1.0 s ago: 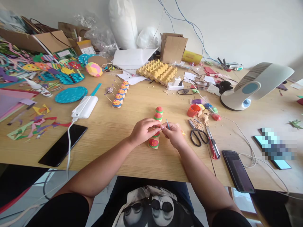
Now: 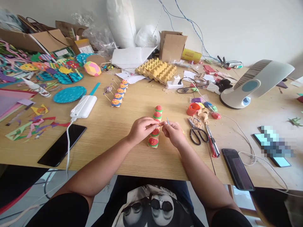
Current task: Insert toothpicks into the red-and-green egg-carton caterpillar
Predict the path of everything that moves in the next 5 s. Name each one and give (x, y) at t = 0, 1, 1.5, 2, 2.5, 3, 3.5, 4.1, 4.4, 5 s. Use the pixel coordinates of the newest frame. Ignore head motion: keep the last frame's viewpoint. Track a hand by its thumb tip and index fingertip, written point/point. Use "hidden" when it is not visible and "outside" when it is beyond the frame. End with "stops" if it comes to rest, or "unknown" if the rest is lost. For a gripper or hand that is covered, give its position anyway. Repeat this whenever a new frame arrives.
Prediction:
left hand: (158, 125)/(159, 124) (157, 125)/(158, 127) (152, 119)/(153, 123) (156, 121)/(156, 121) (156, 121)/(156, 121) (157, 123)/(158, 122) (158, 125)/(156, 125) (158, 125)/(157, 125) stops

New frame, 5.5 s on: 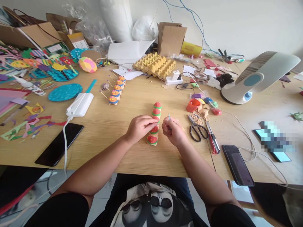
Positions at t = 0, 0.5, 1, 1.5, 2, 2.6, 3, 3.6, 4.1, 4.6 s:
thin blue-handled pick tool: (169, 118) (170, 117) (170, 117) (168, 119) (164, 121) (165, 120) (164, 121) (164, 121) (166, 119) (167, 120)
right hand: (164, 119)/(167, 125) (165, 118)/(166, 125) (165, 117)/(165, 126) (164, 117)/(163, 127) (161, 120)/(160, 130) (162, 119)/(161, 130) (161, 120)/(160, 131) (161, 120)/(160, 131) (162, 120)/(161, 126) (161, 121)/(161, 126)

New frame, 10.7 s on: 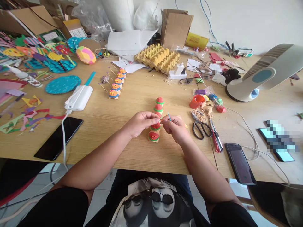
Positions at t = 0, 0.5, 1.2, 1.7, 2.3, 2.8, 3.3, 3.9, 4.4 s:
thin blue-handled pick tool: (169, 117) (168, 118) (168, 120) (169, 119) (169, 119) (171, 118) (177, 122) (175, 122) (179, 115)
right hand: (163, 119)/(163, 124) (161, 120)/(163, 124) (159, 121)/(161, 125) (162, 121)/(163, 124) (161, 122)/(163, 126) (162, 119)/(164, 123) (166, 119)/(165, 122) (166, 119)/(165, 122) (170, 112)/(169, 116)

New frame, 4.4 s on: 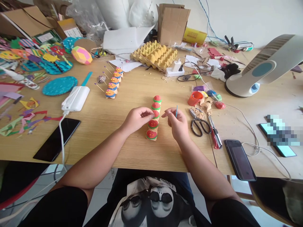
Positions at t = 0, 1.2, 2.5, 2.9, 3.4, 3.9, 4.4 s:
red-and-green egg-carton caterpillar: (154, 118) (154, 118) (154, 118) (157, 118) (164, 118) (162, 118) (161, 118)
thin blue-handled pick tool: (177, 112) (178, 112) (173, 111) (168, 113) (172, 112) (171, 112) (171, 115)
left hand: (156, 115)/(154, 115) (155, 113)/(155, 113) (145, 112)/(148, 110) (150, 118)/(154, 116) (149, 117)/(152, 114) (154, 121)/(154, 122) (150, 110)/(146, 110)
right hand: (167, 109)/(167, 114) (168, 109)/(168, 113) (165, 110)/(162, 113) (163, 115)/(164, 118) (167, 112)/(170, 115) (166, 111)/(168, 115) (167, 113)/(168, 117)

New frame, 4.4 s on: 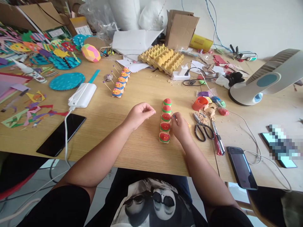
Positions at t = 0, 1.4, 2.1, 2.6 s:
thin blue-handled pick tool: (176, 118) (170, 120) (173, 116) (178, 116)
wooden toothpick: (155, 113) hidden (163, 118) (164, 116)
left hand: (156, 112)/(152, 112) (160, 120)/(162, 122) (161, 119)/(160, 118) (160, 118)/(162, 116)
right hand: (172, 116)/(172, 120) (163, 121)/(162, 125) (170, 116)/(170, 123) (171, 117)/(170, 118)

